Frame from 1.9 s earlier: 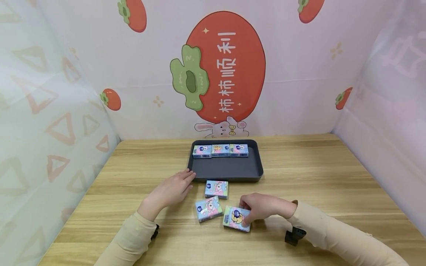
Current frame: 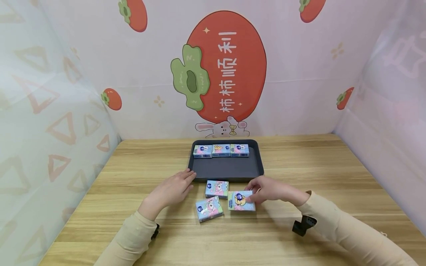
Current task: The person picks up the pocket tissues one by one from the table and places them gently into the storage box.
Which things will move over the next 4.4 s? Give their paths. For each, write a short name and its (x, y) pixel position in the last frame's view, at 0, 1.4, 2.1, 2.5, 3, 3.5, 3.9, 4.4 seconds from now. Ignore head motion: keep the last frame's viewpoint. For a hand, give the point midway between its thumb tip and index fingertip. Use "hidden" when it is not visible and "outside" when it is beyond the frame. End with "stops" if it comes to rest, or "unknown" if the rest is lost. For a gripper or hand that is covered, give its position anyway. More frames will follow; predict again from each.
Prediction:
blue pocket tissue pack with yellow cartoon: (242, 201) (240, 183) (234, 173) (231, 168) (227, 164) (222, 163) (221, 163) (218, 162)
right hand: (243, 199) (242, 179) (237, 169) (233, 165) (228, 161) (224, 160) (221, 160) (219, 159)

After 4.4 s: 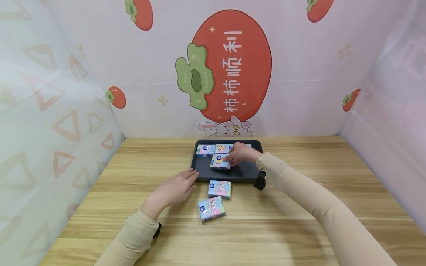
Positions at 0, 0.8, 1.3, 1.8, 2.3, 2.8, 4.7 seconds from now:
blue pocket tissue pack with yellow cartoon: (221, 162) (219, 162) (215, 162) (213, 162) (210, 162) (208, 162) (204, 161)
right hand: (222, 159) (221, 158) (218, 159) (216, 160) (214, 161) (211, 161) (208, 161)

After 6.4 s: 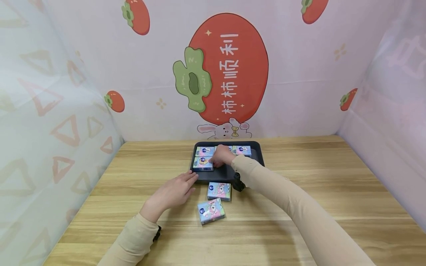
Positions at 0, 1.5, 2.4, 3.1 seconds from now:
right hand: (208, 163) (212, 172) (209, 193) (209, 211)

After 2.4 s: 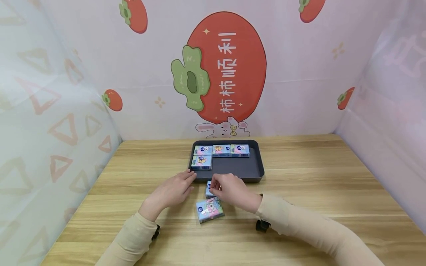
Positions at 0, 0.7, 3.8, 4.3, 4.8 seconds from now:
right hand: (207, 192) (208, 209) (212, 213) (213, 208) (215, 202)

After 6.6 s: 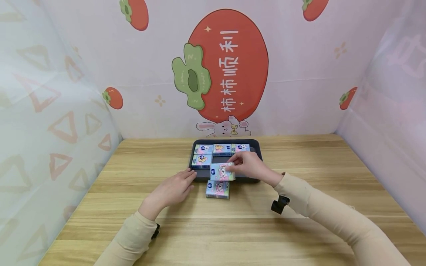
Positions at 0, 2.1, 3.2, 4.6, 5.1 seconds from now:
blue pocket tissue pack with pink cartoon: (223, 172) (223, 160) stops
right hand: (224, 168) (224, 156) stops

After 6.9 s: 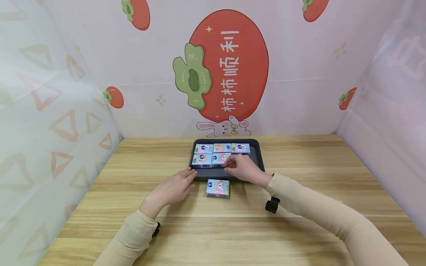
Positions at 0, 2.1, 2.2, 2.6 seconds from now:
right hand: (222, 170) (221, 188) stops

